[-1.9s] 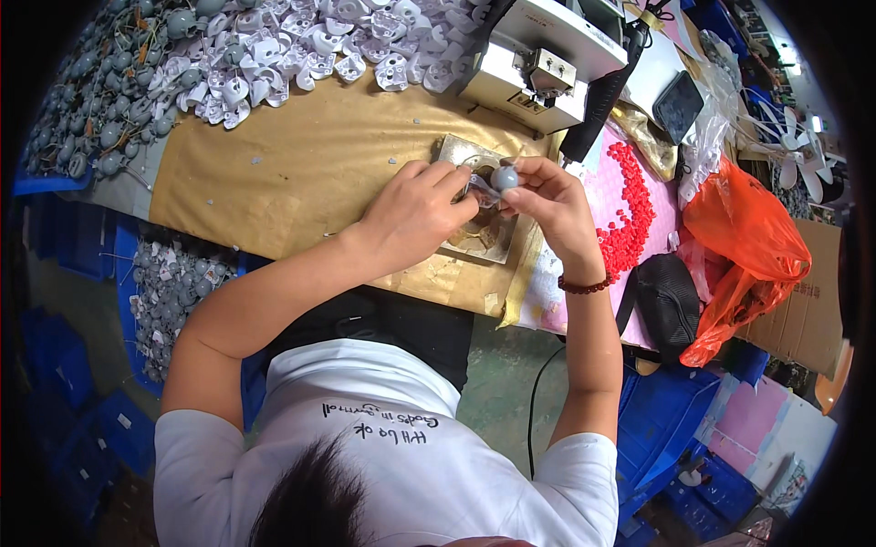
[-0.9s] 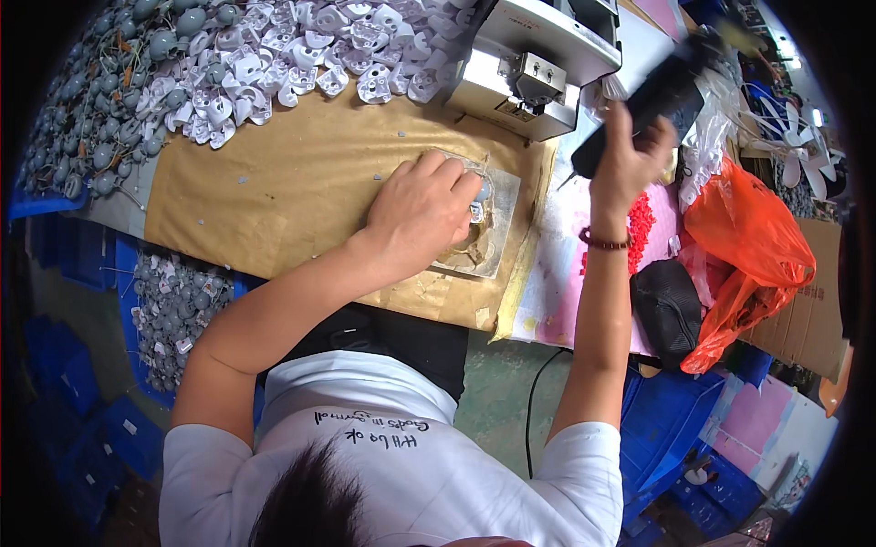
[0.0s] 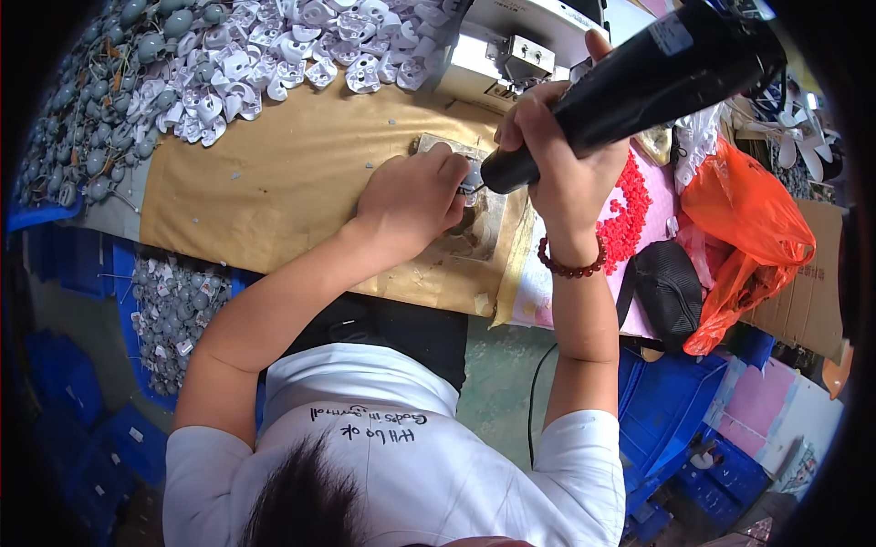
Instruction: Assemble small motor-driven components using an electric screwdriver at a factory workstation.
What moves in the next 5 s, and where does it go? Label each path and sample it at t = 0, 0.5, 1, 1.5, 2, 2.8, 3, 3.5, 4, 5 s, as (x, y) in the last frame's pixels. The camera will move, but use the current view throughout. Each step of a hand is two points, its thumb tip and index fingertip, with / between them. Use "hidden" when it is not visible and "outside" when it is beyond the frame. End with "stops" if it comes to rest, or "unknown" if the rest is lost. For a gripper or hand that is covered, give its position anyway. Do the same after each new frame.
black electric screwdriver: (637, 89) (635, 143) (628, 130) (591, 83) stops
grey ball-shaped part with wires: (472, 172) (470, 175) (472, 171) (479, 186) (180, 259) hidden hidden hidden hidden hidden
white plastic housing: (468, 189) (463, 189) (465, 183) (468, 203) (192, 276) hidden hidden hidden hidden hidden
white plastic housing: hidden hidden hidden hidden hidden hidden hidden (361, 70) (336, 157) (463, 197)
left hand: (457, 200)/(459, 171) (457, 200)/(456, 177) (458, 200)/(459, 169) (462, 206)/(473, 179) (194, 289)/(172, 257) (170, 336)/(160, 328) (202, 222)/(197, 205) (363, 113)/(370, 88) (320, 170)/(334, 153) (455, 207)/(456, 189)
right hand: (514, 104)/(540, 95) (486, 156)/(531, 103) (515, 139)/(576, 74) (514, 153)/(518, 133) (550, 158)/(540, 141) (615, 215)/(617, 199) (609, 212)/(606, 199) (607, 209)/(610, 206) (582, 233)/(576, 228) (596, 215)/(595, 210)

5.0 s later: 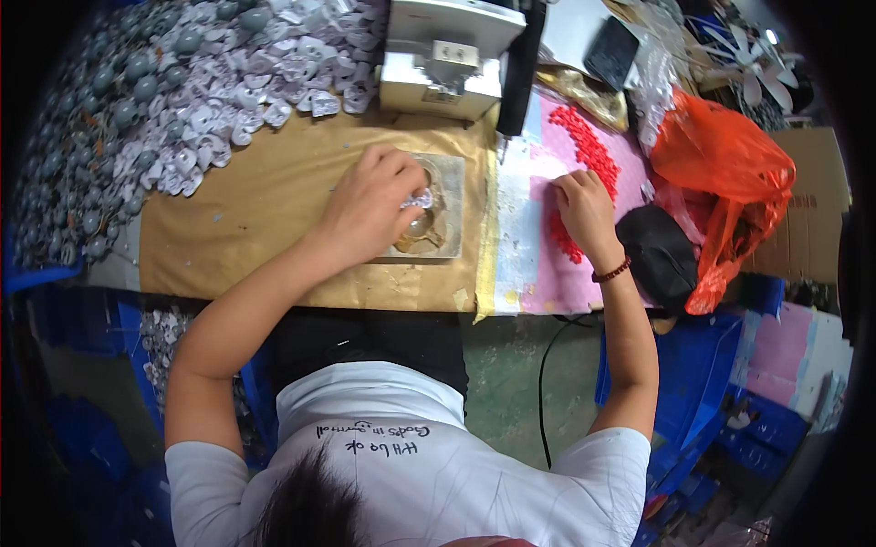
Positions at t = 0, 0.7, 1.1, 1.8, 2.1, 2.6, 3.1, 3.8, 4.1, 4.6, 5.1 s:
grey ball-shaped part with wires: hidden hidden hidden (416, 182) (361, 220) (378, 238) (383, 240) (460, 206) (489, 195) (442, 173) (424, 178)
left hand: (414, 211)/(411, 193) (295, 66)/(295, 48) (235, 9)/(226, 1) (422, 208)/(421, 137) (400, 246)/(402, 198) (397, 248)/(386, 220) (398, 250)/(393, 225) (390, 232)/(399, 198) (399, 231)/(414, 196) (395, 227)/(407, 204) (395, 224)/(407, 203)
right hand: (560, 191)/(558, 187) (424, 215)/(421, 200) (425, 214)/(421, 193) (443, 124)/(421, 101) (428, 200)/(406, 178) (429, 211)/(418, 196) (435, 215)/(430, 208) (439, 223)/(427, 214) (479, 218)/(469, 191) (445, 191)/(436, 149) (427, 197)/(424, 162)

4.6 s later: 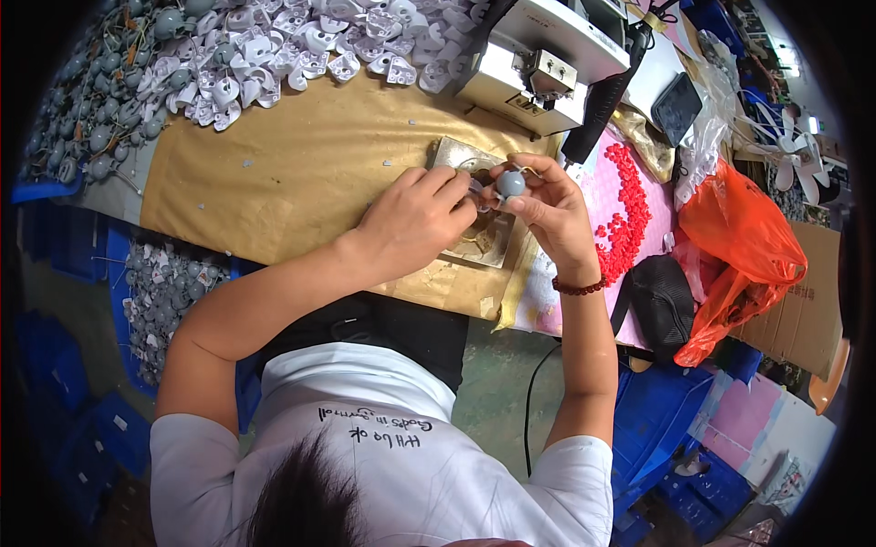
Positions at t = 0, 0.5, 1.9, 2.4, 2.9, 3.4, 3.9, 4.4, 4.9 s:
black electric screwdriver: (602, 96) (602, 96) (640, 69) (652, 138) (631, 197) (642, 150) (595, 100) stops
white plastic housing: (480, 190) (473, 195) (484, 201) (483, 200) hidden hidden hidden hidden (237, 158)
grey ball-shaped part with wires: (511, 183) (486, 181) (491, 182) (484, 184) (494, 186) (499, 183) (500, 192) (508, 180) (252, 138)
left hand: (446, 222)/(464, 203) (446, 219)/(466, 202) (471, 206)/(478, 179) (471, 204)/(477, 178) (481, 207)/(483, 182) (479, 206)/(478, 180) (482, 211)/(483, 190) (482, 203)/(486, 175) (233, 164)/(240, 130)
right hand: (509, 202)/(510, 157) (484, 201)/(490, 165) (572, 55)/(594, 31) (543, 136)/(597, 80) (544, 182)/(602, 132) (608, 138)/(624, 114) (518, 190)/(521, 184) (532, 155)/(520, 158) (308, 66)/(296, 68)

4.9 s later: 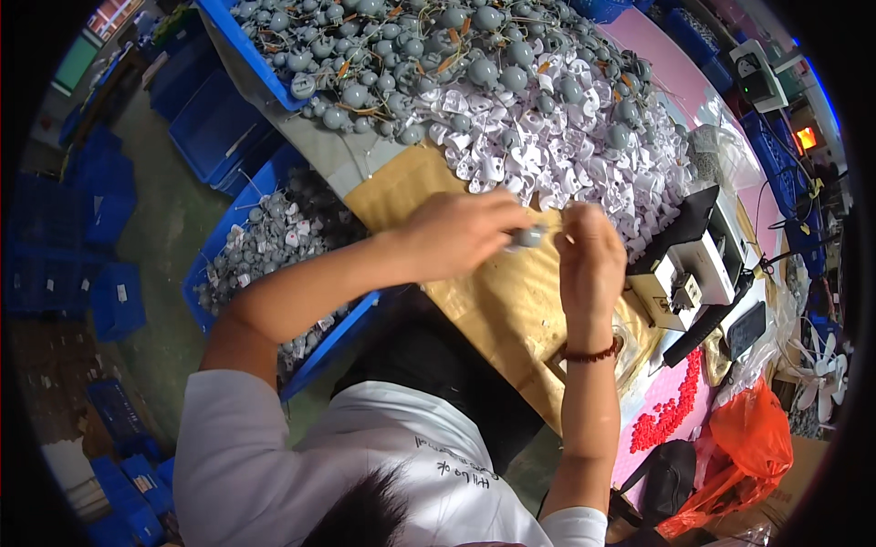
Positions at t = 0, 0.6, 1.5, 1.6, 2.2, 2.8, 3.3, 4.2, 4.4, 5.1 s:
white plastic housing: (512, 242) (409, 180) (420, 201) stops
grey ball-shaped part with wires: (528, 237) (424, 168) (435, 190) stops
heap of white plastic housings: (568, 157) (597, 172) (593, 191) (591, 185) (606, 197) (606, 197) (606, 197) (594, 191) (612, 191) (613, 193)
heap of grey ball parts: (438, 62) (438, 62) (437, 46) (440, 44) (486, 33) (541, 38) (555, 68) (543, 58) (547, 55) (532, 69)
left hand: (500, 240)/(522, 223) (402, 195)/(410, 171) (367, 128)/(360, 68) (373, 123)/(364, 63) (443, 25)/outside (663, 62)/(680, 60) (626, 56)/(646, 54) (548, 154)/(523, 77) (582, 155)/(542, 81) (364, 104)/(373, 97)
right hand: (587, 218)/(574, 209) (457, 149)/(461, 135) (617, 129)/(608, 106) (597, 116)/(586, 89) (525, 20)/(516, 14) (671, 136)/(674, 102) (673, 108)/(685, 74) (569, 189)/(559, 164) (544, 211)/(536, 185) (542, 183)/(536, 164)

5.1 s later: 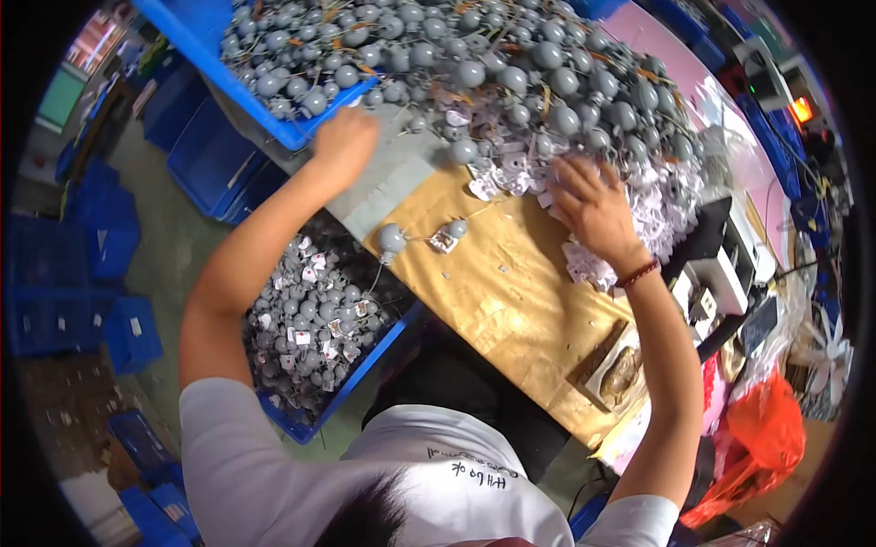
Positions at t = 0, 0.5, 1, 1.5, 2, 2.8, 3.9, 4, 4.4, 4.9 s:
white plastic housing: hidden hidden hidden hidden hidden (553, 243) (634, 369) (633, 367) (629, 364) (641, 373)
blue tray of grey ball parts: (287, 55) (287, 55) (287, 55) (276, 55) (278, 61) (499, 57) stops
heap of white plastic housings: (630, 212) (599, 227) (610, 226) (594, 221) stops
left hand: (373, 137)/(382, 128) (347, 113)/(346, 123) (325, 155)/(313, 139) (192, 9)/(157, 14) (204, 11)/(163, 11) (539, 250)/(550, 237) (617, 357)/(627, 341) (575, 293)/(585, 278) (462, 199)/(471, 184) (649, 235)/(655, 220)
right hand: (563, 211)/(556, 191) (665, 222)/(660, 198) (518, 249)/(506, 230) (355, 173)/(338, 160) (579, 141)/(562, 99) (712, 397)/(717, 383) (646, 387)/(654, 384) (635, 376)/(643, 376) (624, 378)/(631, 370) (648, 354)/(657, 344)

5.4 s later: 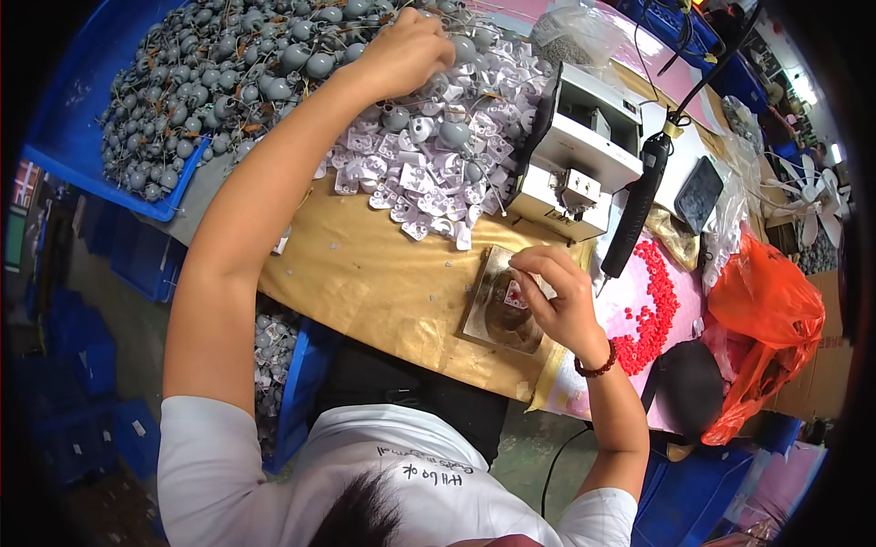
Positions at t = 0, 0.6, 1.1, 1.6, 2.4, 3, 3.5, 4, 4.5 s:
black electric screwdriver: (637, 205) (637, 205) (637, 205) (637, 205) (637, 205) (637, 205) (637, 205) (637, 204) (686, 169)
grey ball-shaped part with wires: hidden (531, 117) (483, 277) (466, 335) (555, 322) (563, 285) (527, 280) stops
left hand: (435, 68)/(443, 59) (565, 142)/(571, 130) (501, 335)/(537, 238) (478, 350)/(488, 317) (493, 319)/(519, 296) (492, 316)/(516, 298) (495, 311)/(510, 296) (511, 300)/(524, 277) (514, 301)/(522, 276)
right hand: (520, 277)/(519, 268) (583, 206)/(610, 161) (552, 299)/(543, 268) (529, 312)/(523, 298) (572, 326)/(574, 298) (559, 297)/(564, 270) (529, 294)/(535, 260) (634, 203)/(648, 194) (644, 145)/(665, 137)

